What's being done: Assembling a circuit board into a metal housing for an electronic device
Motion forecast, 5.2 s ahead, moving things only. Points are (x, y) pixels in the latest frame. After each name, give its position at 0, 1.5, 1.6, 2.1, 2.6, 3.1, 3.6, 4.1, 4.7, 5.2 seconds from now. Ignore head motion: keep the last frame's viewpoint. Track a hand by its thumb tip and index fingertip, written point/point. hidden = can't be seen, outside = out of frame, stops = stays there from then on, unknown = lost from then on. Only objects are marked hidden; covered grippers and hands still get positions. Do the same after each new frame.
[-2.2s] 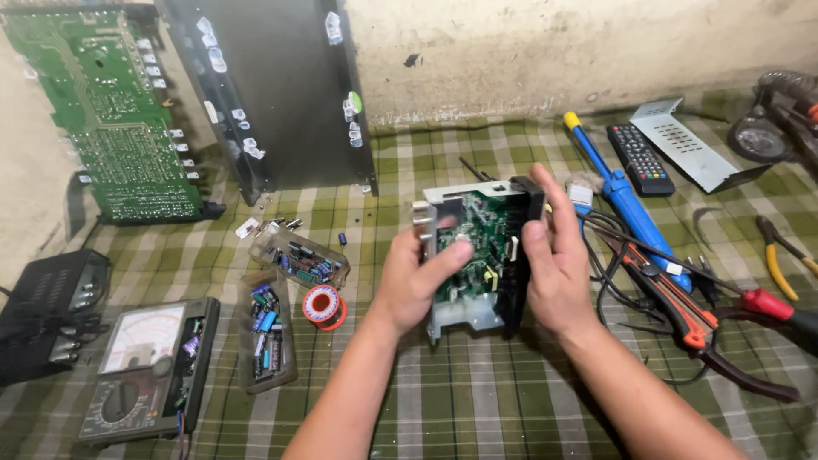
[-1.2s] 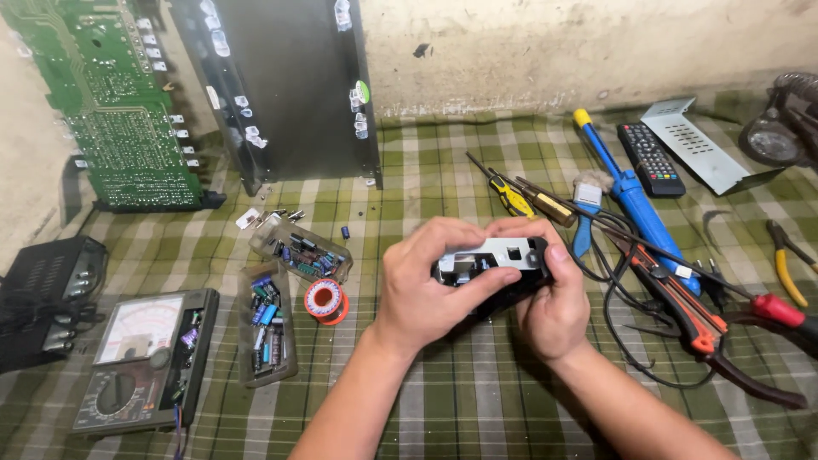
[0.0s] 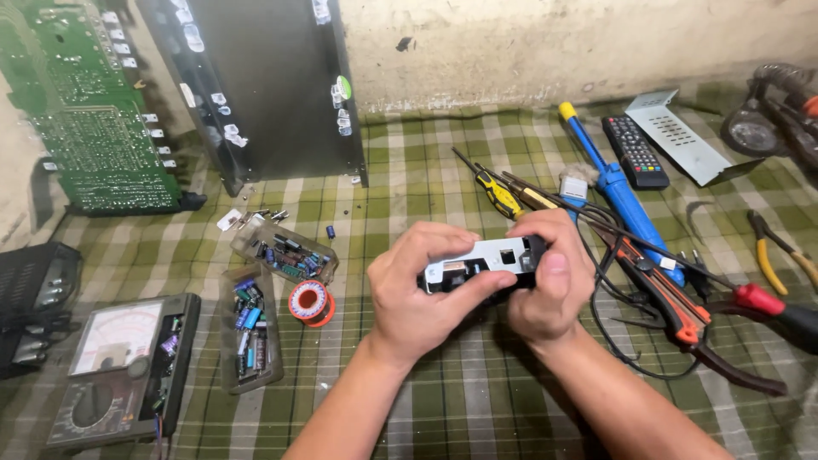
open set-top box with green circuit board: (482, 268) (431, 266) (450, 250) (459, 215) (489, 242) (440, 248) (446, 253) (473, 252) stops
left hand: (509, 270)/(467, 247) (392, 184)/(360, 172) (391, 186)/(373, 173) (430, 214)/(433, 205) (507, 271)/(443, 170) (458, 218)/(419, 207) (460, 230)/(426, 218) (498, 272)/(454, 248) (492, 262)/(477, 216) (487, 256)/(475, 219)
right hand: (557, 252)/(506, 232) (470, 246)/(451, 193) (489, 223)/(471, 180) (534, 195)/(501, 155) (579, 198)/(488, 218) (491, 237)/(484, 182) (492, 251)/(492, 187) (543, 231)/(496, 235) (518, 250)/(496, 210) (527, 244)/(486, 213)

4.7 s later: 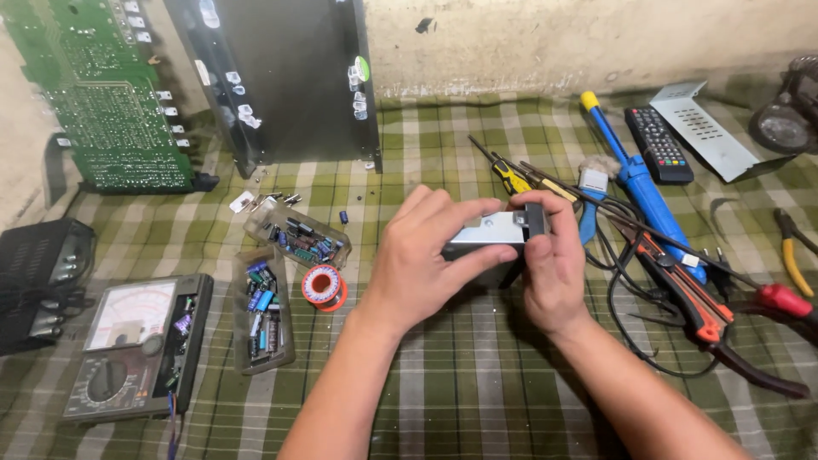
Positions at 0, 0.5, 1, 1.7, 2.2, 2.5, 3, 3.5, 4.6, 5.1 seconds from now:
left hand: (512, 252)/(499, 204) (508, 246)/(497, 207) (506, 243)/(495, 204) (512, 245)/(498, 206) (508, 238)/(497, 201) (506, 237)/(498, 200) (508, 242)/(497, 205) (503, 236)/(495, 203) (502, 241)/(494, 207) (493, 240)/(488, 206)
right hand: (540, 241)/(517, 200) (550, 235)/(506, 202) (543, 236)/(511, 201) (552, 236)/(520, 197) (526, 239)/(524, 193) (525, 238)/(522, 192) (519, 242)/(516, 194) (529, 250)/(520, 182) stops

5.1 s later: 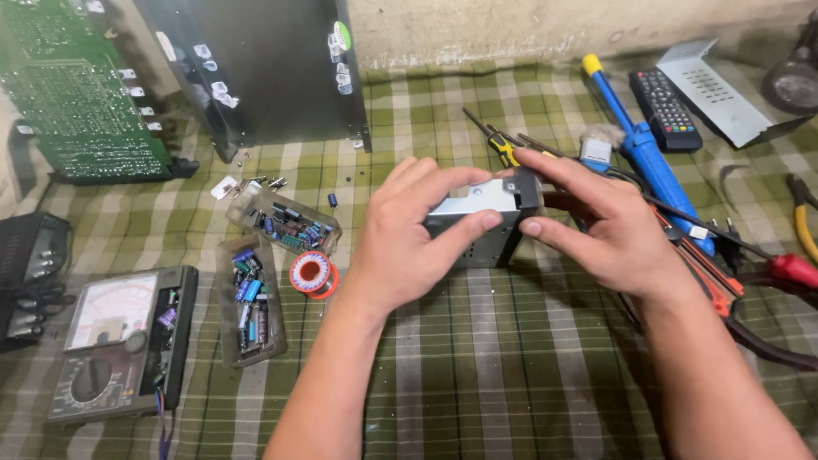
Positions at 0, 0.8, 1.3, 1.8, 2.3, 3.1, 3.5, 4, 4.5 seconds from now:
open set-top box with green circuit board: (486, 215) (484, 215) (472, 214) (464, 213) (470, 200) (460, 227) (453, 240) (460, 240) (480, 200)
left hand: (490, 219)/(484, 181) (495, 225)/(485, 186) (483, 213)/(463, 158) (476, 190)/(444, 153) (484, 208)/(454, 182) (460, 227)/(446, 222) (462, 225)/(440, 237) (462, 189)/(427, 236) (514, 264)/(438, 129)
right hand: (530, 235)/(520, 159) (525, 235)/(515, 164) (518, 235)/(513, 144) (515, 223)/(515, 146) (516, 224)/(516, 150) (487, 257)/(500, 195) (482, 278)/(493, 211) (507, 240)/(489, 209) (507, 253)/(508, 174)

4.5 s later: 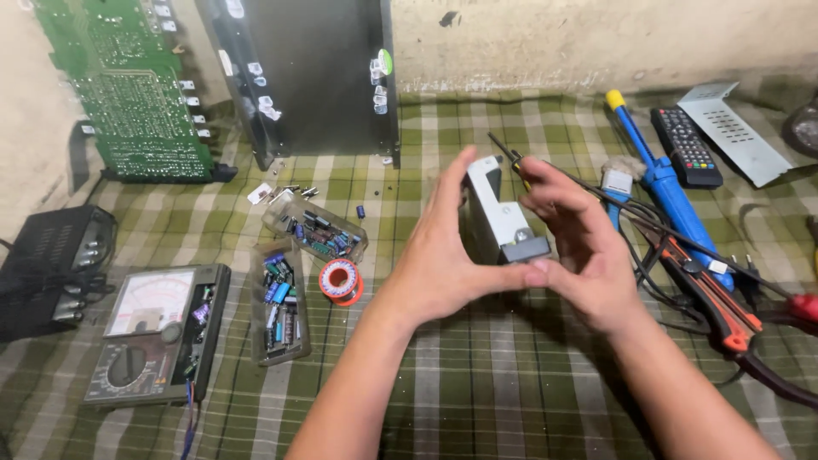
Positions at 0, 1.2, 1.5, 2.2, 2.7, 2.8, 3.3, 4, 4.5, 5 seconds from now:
open set-top box with green circuit board: (505, 217) (524, 252) (533, 243) (516, 233) (466, 203) (462, 204) (472, 201) (501, 194) (461, 194) (475, 219)
left hand: (537, 277)/(469, 150) (537, 300)/(523, 171) (548, 324)/(491, 146) (564, 270)/(453, 175) (529, 252)/(410, 159) (484, 217)/(409, 155) (422, 190)/(407, 156) (466, 202)/(449, 165) (355, 184)/(426, 152) (384, 164)/(427, 149)
right hand: (528, 268)/(532, 195) (542, 302)/(552, 181) (556, 295)/(574, 159) (580, 278)/(538, 219) (557, 234)/(529, 183) (546, 231)/(533, 176) (545, 255)/(533, 175) (554, 233)/(552, 165) (482, 279)/(543, 171) (538, 224)/(522, 197)

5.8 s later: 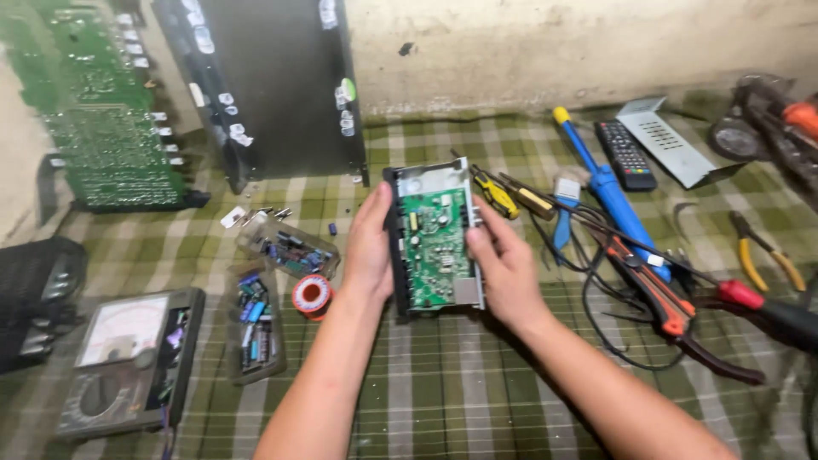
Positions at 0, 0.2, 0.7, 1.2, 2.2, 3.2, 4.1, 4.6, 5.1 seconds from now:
open set-top box with green circuit board: (435, 239) (451, 228) (449, 236) (453, 241) (461, 240) (477, 247) (462, 228) (424, 194) (435, 200)
blue-handled paintbrush: (565, 206) (565, 206) (562, 187) (566, 159) (515, 202) (558, 207) (576, 172) (485, 206) (472, 226)
left hand: (381, 185)/(395, 181) (394, 183)/(433, 188) (429, 209)/(423, 215) (438, 214)/(432, 219) (452, 220)/(441, 211) (454, 236)/(446, 206) (454, 251)/(465, 221) (405, 199)/(385, 188) (407, 198)/(397, 192)
right hand: (472, 237)/(473, 206) (490, 218)/(485, 195) (546, 201)/(548, 196) (558, 189)/(558, 173) (505, 202)/(502, 194) (569, 190)/(563, 199) (575, 172)/(574, 164) (489, 230)/(486, 204) (485, 226)/(472, 222)

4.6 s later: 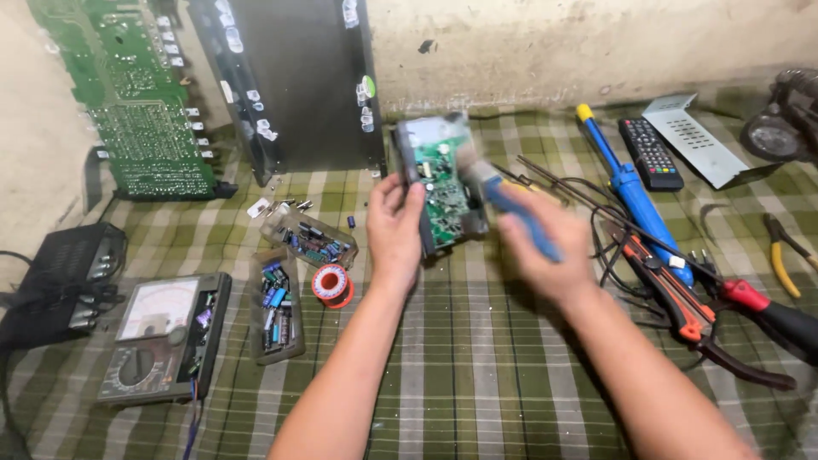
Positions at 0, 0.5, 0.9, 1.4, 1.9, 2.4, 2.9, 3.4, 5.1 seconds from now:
open set-top box with green circuit board: (438, 183) (449, 190) (461, 205) (461, 217) (461, 228) (450, 239) (464, 254) stops
blue-handled paintbrush: (498, 194) (486, 215) (505, 206) (554, 209) (558, 192) (529, 201) (516, 221) stops
black power cord: (611, 249) (611, 249) (611, 249) (611, 249) (611, 249) (611, 249) (647, 292) (595, 258) hidden
long screwdriver with red and black handle: (745, 295) (745, 295) (745, 295) (745, 295) (745, 295) (745, 295) (655, 256) (812, 334) (756, 271)
pliers with dark red handles: (720, 345) (720, 345) (720, 345) (720, 345) (720, 345) (720, 345) (720, 345) (720, 345) (766, 303)
left hand: (420, 188)/(401, 177) (422, 188)/(413, 182) (435, 193)/(423, 190) (432, 204)/(422, 196) (439, 218)/(421, 205) (420, 216)/(410, 209) (419, 230)/(412, 220) (601, 287)/(596, 255) (496, 350)/(526, 330)
right hand: (501, 218)/(500, 193) (498, 215)/(485, 211) (517, 201)/(503, 198) (558, 223)/(551, 205) (551, 219)/(553, 192) (562, 223)/(573, 194) (717, 194)/(709, 182) (599, 310)/(589, 281) outside

